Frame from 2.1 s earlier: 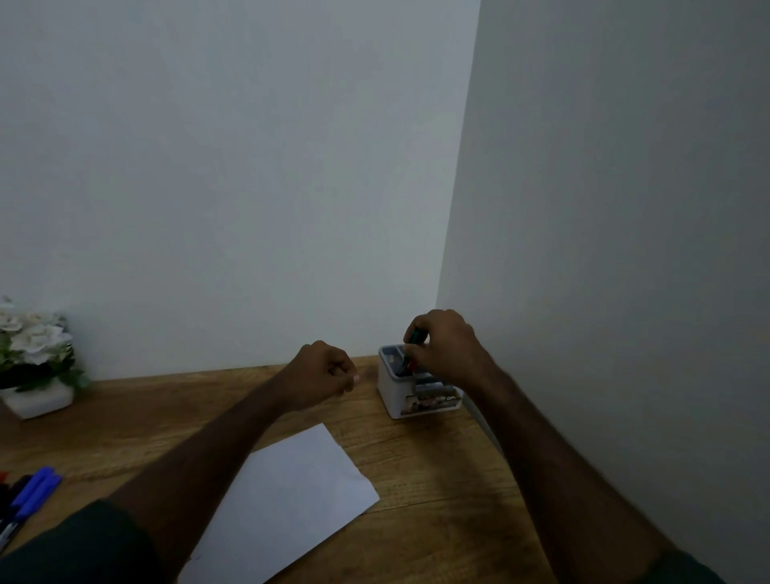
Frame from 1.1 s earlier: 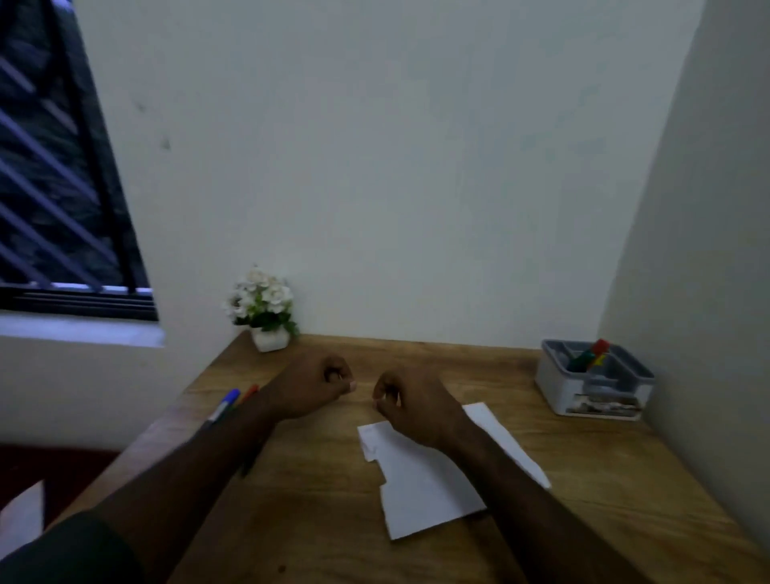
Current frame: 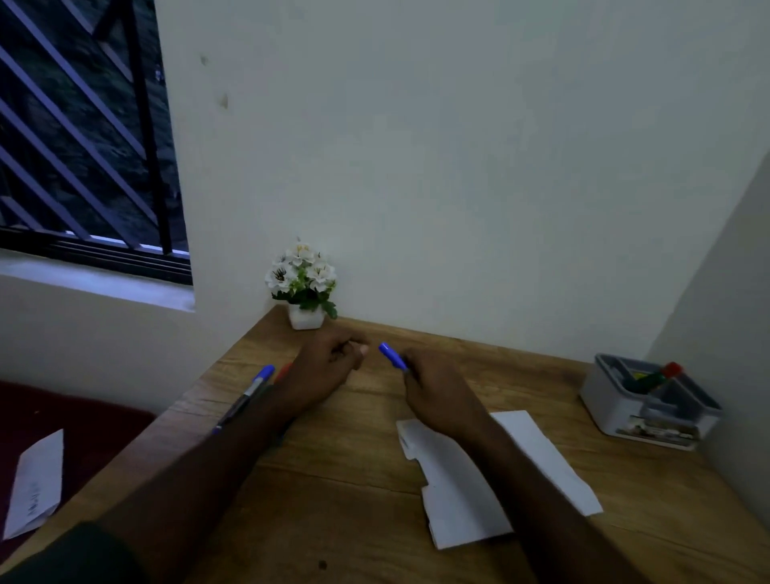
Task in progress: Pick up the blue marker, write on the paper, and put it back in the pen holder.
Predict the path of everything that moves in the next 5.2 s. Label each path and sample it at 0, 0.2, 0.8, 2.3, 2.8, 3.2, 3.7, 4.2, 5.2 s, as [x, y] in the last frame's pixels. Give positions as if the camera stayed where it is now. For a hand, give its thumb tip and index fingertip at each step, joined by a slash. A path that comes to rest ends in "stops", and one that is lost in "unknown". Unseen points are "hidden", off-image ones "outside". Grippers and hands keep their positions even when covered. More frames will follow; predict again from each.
blue marker: [397, 360] [440, 391] [462, 385] [506, 406] stops
blue marker cap: [391, 355] [429, 386] [434, 379] [426, 402] stops
left hand: [364, 347]/[371, 344] [421, 377]/[427, 373] [424, 378]/[428, 377] [436, 422]/[435, 389] stops
right hand: [407, 369]/[395, 369] [437, 389]/[432, 394] [459, 387]/[443, 362] [468, 410]/[476, 420] [465, 412]/[476, 422] [463, 413]/[476, 422] [464, 412]/[480, 421] stops

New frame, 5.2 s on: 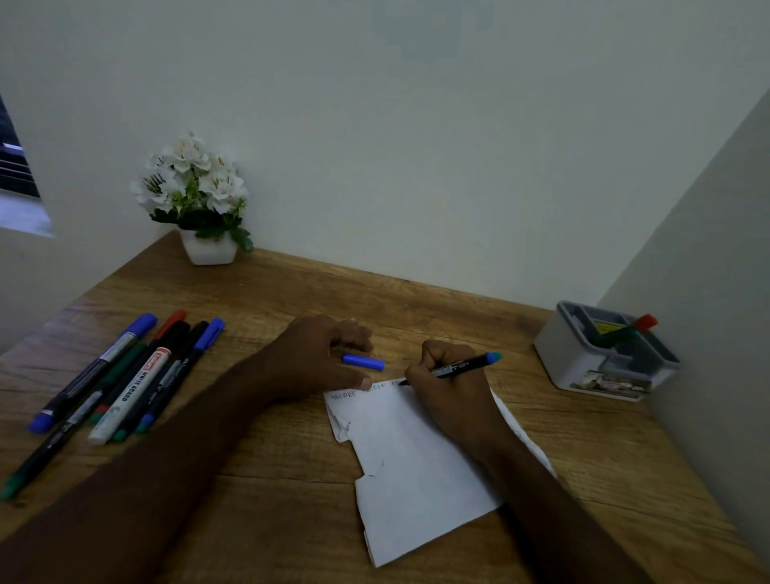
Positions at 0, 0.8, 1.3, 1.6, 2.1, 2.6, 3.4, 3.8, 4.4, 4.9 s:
blue marker: [454, 368] [456, 367] [457, 365] [458, 365] [458, 364] [460, 364] [460, 364] [462, 363] [475, 356] [474, 354]
blue marker cap: [363, 361] [364, 361] [364, 362] [364, 362] [364, 361] [364, 361] [364, 362] [364, 362] [364, 362] [378, 335]
left hand: [372, 385]/[376, 344] [374, 386]/[377, 344] [373, 385]/[376, 343] [374, 387]/[377, 343] [374, 387]/[377, 345] [372, 384]/[375, 344] [374, 385]/[377, 344] [373, 385]/[376, 344] [371, 372]/[375, 348] [375, 335]/[387, 327]
right hand: [412, 370]/[432, 384] [415, 369]/[437, 380] [414, 366]/[434, 379] [417, 368]/[439, 378] [417, 366]/[439, 377] [419, 366]/[439, 378] [420, 366]/[439, 378] [422, 365]/[441, 378] [433, 352]/[440, 362] [438, 343]/[444, 358]

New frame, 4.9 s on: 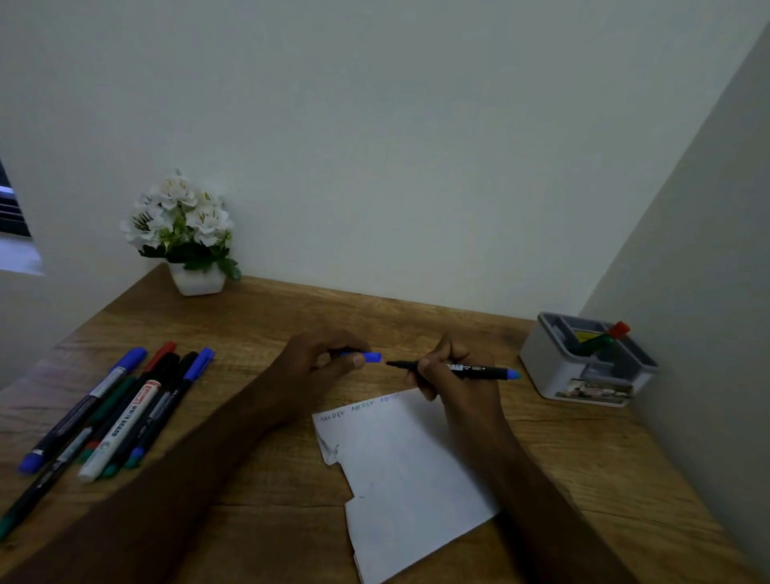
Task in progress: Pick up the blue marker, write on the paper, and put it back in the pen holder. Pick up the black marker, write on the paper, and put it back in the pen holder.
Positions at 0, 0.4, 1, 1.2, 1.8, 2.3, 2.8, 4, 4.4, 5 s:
blue marker: [455, 370] [438, 372] [426, 370] [436, 347] [577, 289] [601, 318] hidden [571, 332] stops
blue marker with green end: [170, 407] [170, 407] [170, 407] [170, 407] [170, 407] [170, 407] [170, 407] [192, 372] [297, 345] [420, 346]
blue marker cap: [363, 356] [377, 368] [377, 372] [395, 356] [612, 293] [612, 299] hidden [572, 329] stops
blue marker cap: [199, 364] [199, 364] [199, 364] [199, 364] [199, 364] [199, 364] [199, 364] [204, 363] [295, 334] [363, 344]
left hand: [360, 356]/[372, 347] [373, 364]/[385, 360] [371, 364]/[370, 385] [383, 360]/[391, 374] [493, 326]/[481, 350] [542, 332]/[528, 350] [507, 326]/[493, 344] [145, 359]/[151, 367] [275, 337]/[276, 313] [362, 343]/[369, 354]
right hand: [421, 361]/[427, 375] [398, 371]/[401, 372] [384, 370]/[403, 381] [398, 364]/[399, 358] [598, 293]/[601, 287] [606, 318]/[610, 291] [559, 301]/[562, 295] [205, 379]/[200, 370] [289, 344]/[294, 355] [423, 351]/[406, 323]

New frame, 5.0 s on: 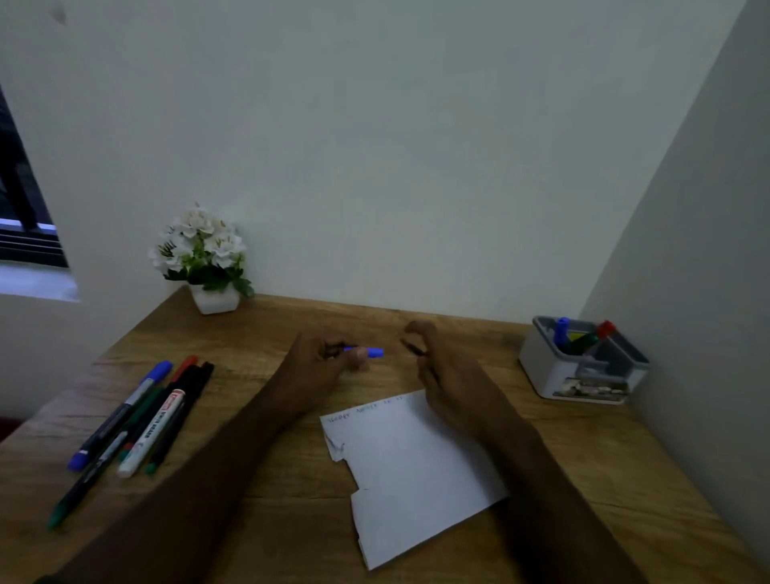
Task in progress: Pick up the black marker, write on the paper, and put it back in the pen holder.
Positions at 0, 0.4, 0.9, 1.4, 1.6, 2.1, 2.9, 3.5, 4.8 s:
blue marker with green end: [416, 350] [463, 376] [464, 394] [465, 382] [462, 383] [458, 384] [462, 383] stops
blue marker cap: [366, 352] [379, 391] stops
left hand: [364, 350]/[370, 359] [382, 390]/[377, 381] [390, 414]/[390, 377] stops
right hand: [420, 355]/[404, 330] [427, 360]/[431, 371] [422, 400]/[427, 406] [426, 395]/[440, 404] [424, 395]/[439, 403] [419, 395]/[437, 402] [424, 393]/[439, 403] stops

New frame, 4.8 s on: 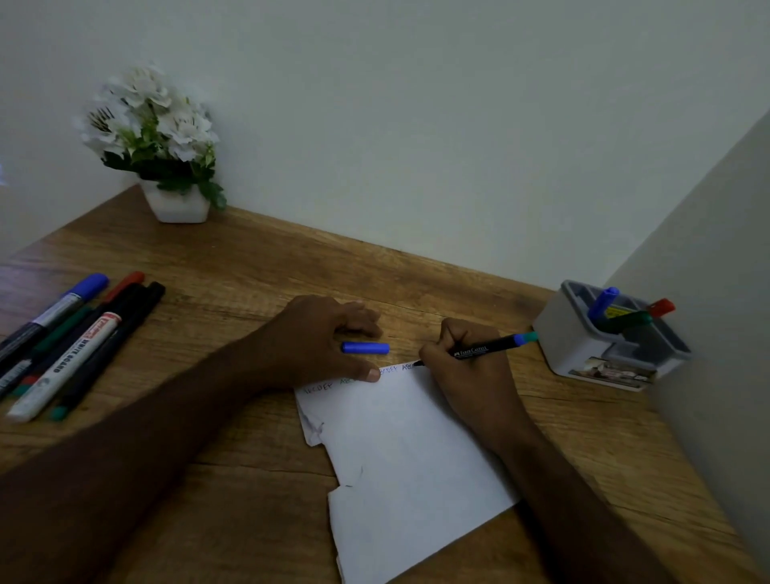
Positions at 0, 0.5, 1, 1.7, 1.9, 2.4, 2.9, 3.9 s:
blue marker with green end: [481, 348] [481, 347] [482, 347] [482, 348] [485, 347] [481, 346] [485, 346] [497, 341]
blue marker cap: [366, 348] [366, 348] [366, 348] [366, 348] [366, 348] [366, 348] [365, 349] [384, 318]
left hand: [380, 372]/[386, 323] [379, 373]/[385, 323] [380, 377]/[385, 328] [380, 375]/[385, 328] [383, 375]/[384, 325] [382, 377]/[384, 325] [382, 373]/[385, 323] [386, 315]/[394, 314]
right hand: [429, 353]/[450, 370] [427, 351]/[448, 366] [429, 350]/[449, 366] [427, 350]/[449, 366] [431, 347]/[452, 364] [430, 349]/[452, 364] [432, 349]/[454, 365] [459, 323]/[459, 335]

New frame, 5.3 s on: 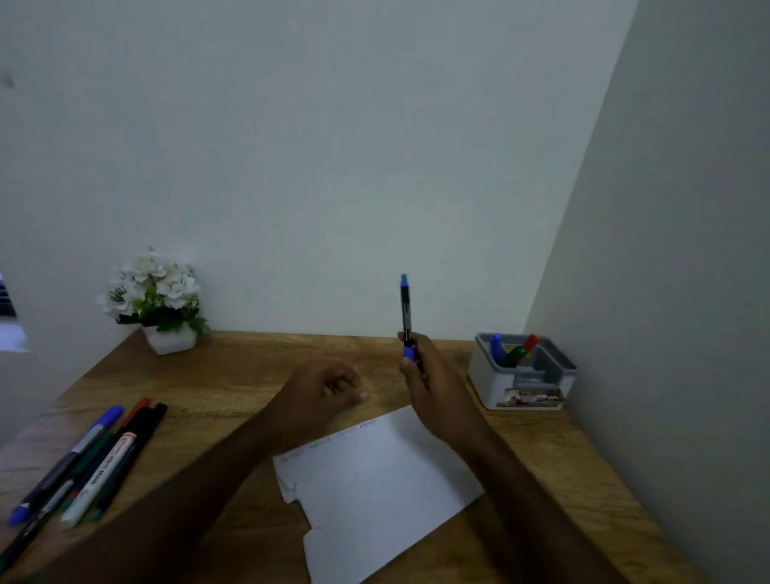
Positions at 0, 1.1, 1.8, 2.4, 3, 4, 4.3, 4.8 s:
blue marker with green end: [407, 323] [508, 340] stops
black marker: [129, 461] [129, 461] [115, 477] [103, 490] [279, 394] [370, 373] [405, 394] [415, 395]
blue marker cap: [410, 354] [509, 336] [505, 343] stops
black marker cap: [154, 418] [154, 418] hidden hidden [291, 385] [347, 413] [341, 421] [340, 418]
left hand: [367, 393]/[363, 389] [459, 349]/[451, 348] [275, 377]/[261, 388] [96, 420]/[101, 429] [251, 370]/[256, 387] [338, 406]/[336, 409] [352, 426]/[347, 402] [346, 434]/[347, 398]
right hand: [404, 356]/[395, 343] [497, 348]/[505, 346] [294, 382]/[298, 385] [131, 438]/[140, 444] [291, 394]/[293, 398] [397, 384]/[382, 368] [395, 365]/[376, 384] [390, 410]/[396, 419]

